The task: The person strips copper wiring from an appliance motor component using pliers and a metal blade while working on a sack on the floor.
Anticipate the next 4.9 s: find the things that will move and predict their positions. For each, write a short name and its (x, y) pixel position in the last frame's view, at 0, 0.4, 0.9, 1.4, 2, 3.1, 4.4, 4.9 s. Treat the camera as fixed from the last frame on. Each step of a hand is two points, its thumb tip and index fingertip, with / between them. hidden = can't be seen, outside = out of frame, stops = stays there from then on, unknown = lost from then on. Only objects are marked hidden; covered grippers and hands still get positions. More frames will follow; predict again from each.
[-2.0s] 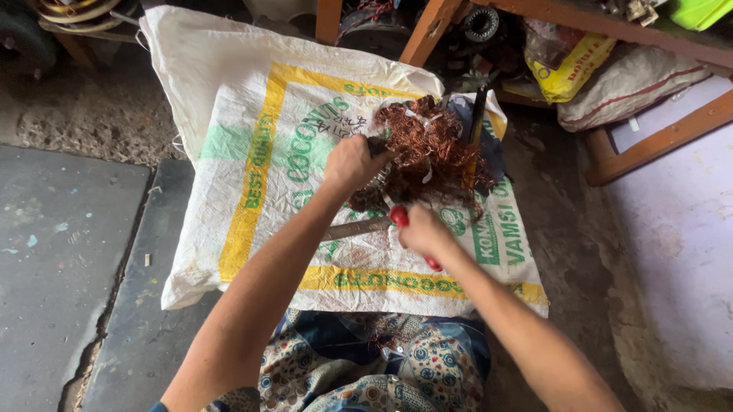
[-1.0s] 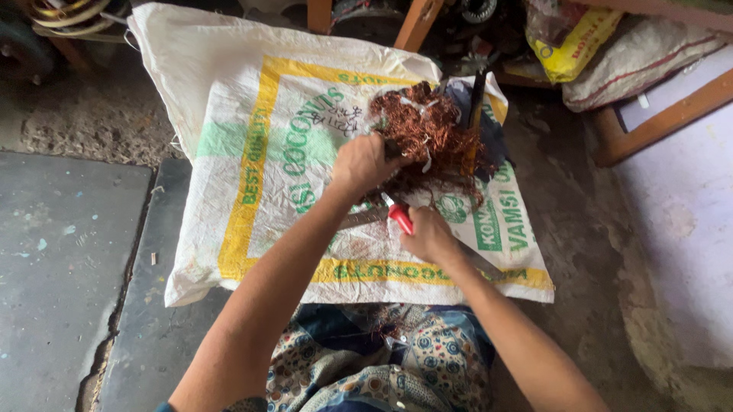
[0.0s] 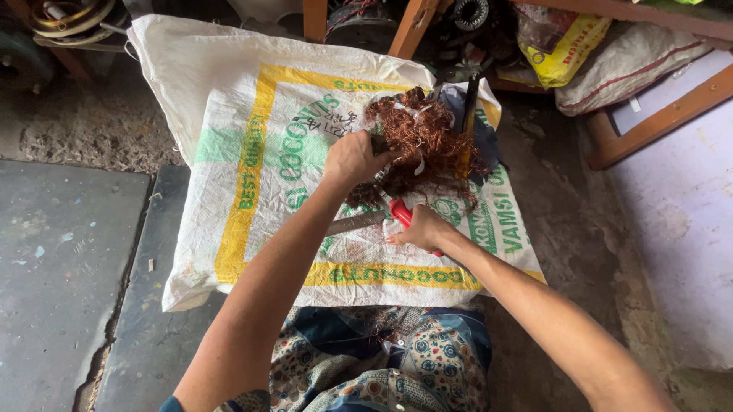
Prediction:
red-handled pliers: (407, 217) (405, 218) (405, 217) (404, 219) (401, 199) (407, 226) (407, 222) (419, 219)
ring-shaped motor stator with copper windings: (369, 171) (366, 171) (364, 169) (364, 170) (353, 169) (358, 172) (355, 167) (373, 170)
left hand: (399, 155)/(364, 156) (398, 156)/(364, 157) (397, 155)/(363, 155) (397, 156)/(362, 155) (372, 151)/(349, 163) (383, 155)/(356, 160) (378, 145)/(351, 157) (397, 160)/(368, 158)
right hand: (393, 243)/(414, 236) (393, 243)/(415, 235) (381, 234)/(408, 232) (386, 245)/(411, 238) (392, 211)/(398, 214) (401, 236)/(401, 235) (410, 235)/(417, 242) (417, 230)/(417, 221)

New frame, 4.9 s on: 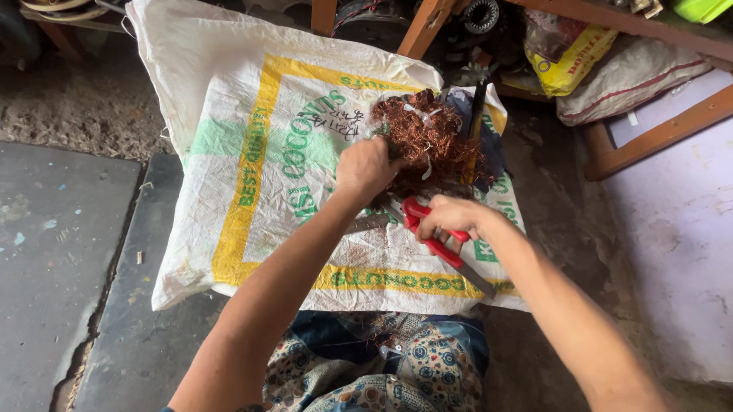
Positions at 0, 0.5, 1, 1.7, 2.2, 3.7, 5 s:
red-handled pliers: (425, 225) (426, 207) (424, 215) (407, 216) (417, 220) (404, 217) (407, 213)
ring-shaped motor stator with copper windings: (379, 173) (382, 174) (381, 173) (359, 168) (363, 171) stops
left hand: (405, 164)/(375, 161) (412, 160)/(379, 162) (412, 158)/(378, 161) (377, 142)/(354, 162) (382, 144)/(357, 163) (387, 148)/(362, 164) (389, 150)/(364, 167)
right hand: (422, 237)/(423, 227) (419, 214)/(418, 219) (412, 219)/(412, 221) (419, 222)/(409, 219) (433, 238)/(422, 236) (415, 235)/(407, 231) (393, 239)/(419, 230)

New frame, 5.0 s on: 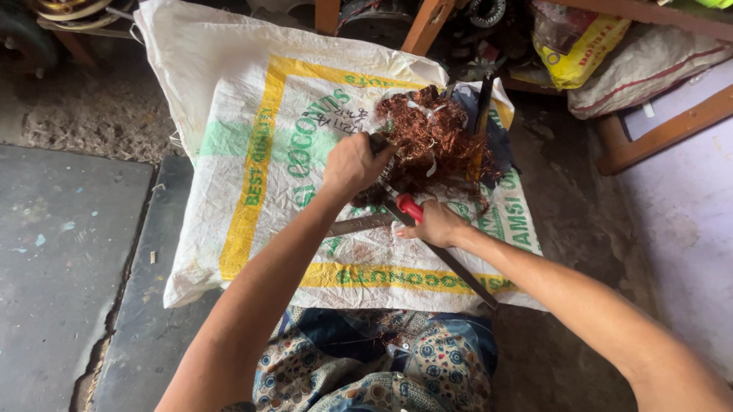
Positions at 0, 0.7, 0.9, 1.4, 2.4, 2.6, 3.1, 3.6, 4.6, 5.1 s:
left hand: (394, 148)/(370, 165) (393, 150)/(368, 165) (397, 150)/(367, 163) (396, 152)/(369, 159) (385, 144)/(365, 162) (381, 141)/(361, 160) (388, 146)/(366, 157) (387, 144)/(366, 161) (390, 146)/(370, 159) (393, 150)/(367, 159)
right hand: (399, 238)/(425, 228) (423, 233)/(423, 219) (429, 235)/(423, 221) (432, 236)/(425, 234) (386, 221)/(419, 221) (385, 222)/(416, 208) (396, 239)/(411, 205) (394, 235)/(419, 214) (414, 231)/(430, 229) (409, 223)/(414, 225)

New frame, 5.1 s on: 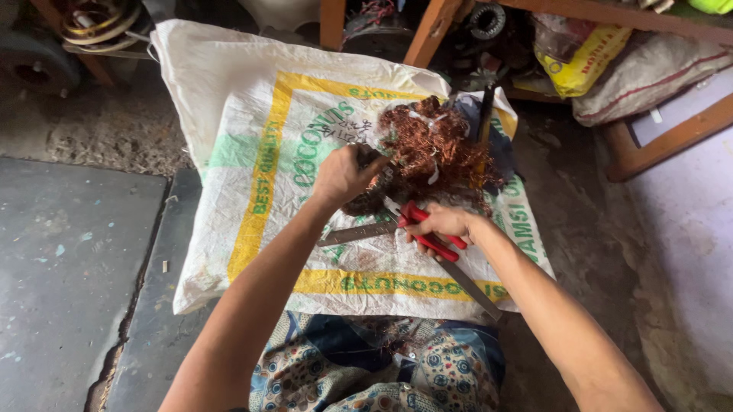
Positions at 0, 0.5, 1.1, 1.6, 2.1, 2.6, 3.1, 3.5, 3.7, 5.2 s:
red-handled pliers: (423, 227) (402, 240) (427, 233) (421, 228) (417, 223) (416, 210) (415, 221) stops
ring-shaped motor stator with copper windings: (365, 181) (366, 176) (354, 182) (354, 182) (355, 183) (360, 182) (361, 183) (383, 183) (381, 182) (359, 183)
left hand: (388, 160)/(364, 169) (386, 152)/(361, 166) (363, 153)/(348, 152) (370, 164)/(354, 168) (370, 165)/(356, 167) (375, 166)/(367, 156) (377, 166)/(352, 171) (403, 172)/(375, 163) (402, 173)/(372, 170) (379, 165)/(358, 160)
right hand: (407, 231)/(412, 233) (402, 255)/(402, 247) (443, 253)/(433, 249) (438, 249)/(435, 237) (431, 242)/(426, 230) (424, 208)/(428, 206) (428, 239)/(418, 236) (426, 234)/(427, 233) (443, 247)/(437, 246) (426, 239)/(417, 226)

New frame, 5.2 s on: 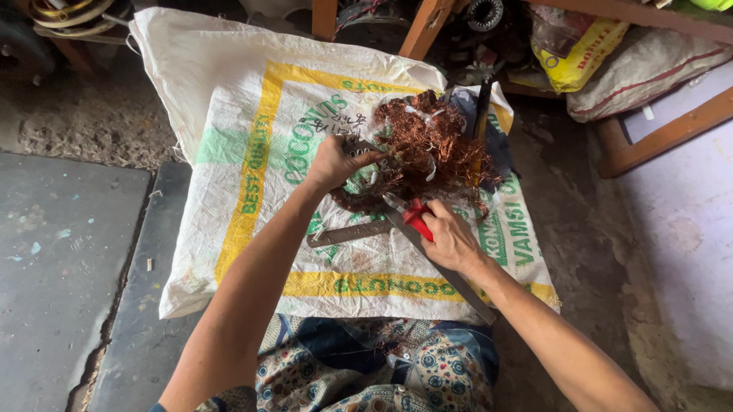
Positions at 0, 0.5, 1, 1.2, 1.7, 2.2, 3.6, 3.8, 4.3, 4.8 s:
right hand: (426, 236)/(417, 223) (411, 231)/(413, 225) (415, 223)/(415, 222) (414, 217)/(414, 220) (420, 239)/(418, 238) (417, 237)/(415, 234) (403, 227)/(425, 210) (396, 249)/(421, 232) (400, 247)/(427, 242) (400, 228)/(422, 234)

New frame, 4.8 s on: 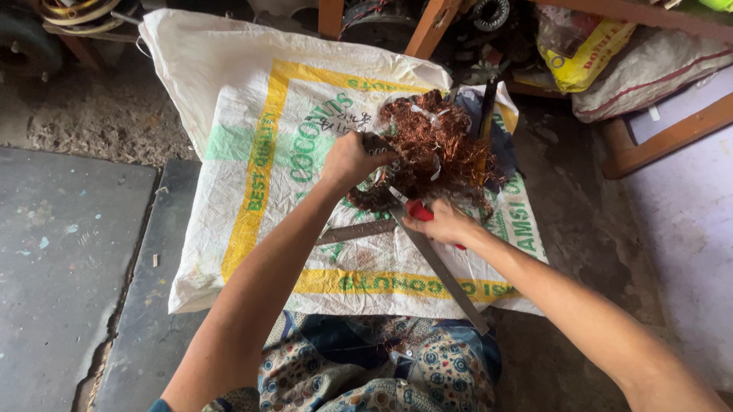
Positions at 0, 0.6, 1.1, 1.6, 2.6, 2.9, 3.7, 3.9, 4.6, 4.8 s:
left hand: (396, 160)/(373, 159) (390, 157)/(371, 160) (388, 160)/(365, 161) (388, 162)/(365, 159) (381, 155)/(367, 153) (383, 159)/(361, 163) (396, 158)/(374, 153) stops
right hand: (406, 225)/(428, 231) (402, 242)/(425, 226) (400, 238)/(428, 226) (407, 238)/(420, 229) (425, 230)/(422, 226) (426, 222)/(429, 221) (406, 223)/(426, 204) (403, 226)/(423, 204) (413, 236)/(427, 230) (423, 229)/(426, 224)

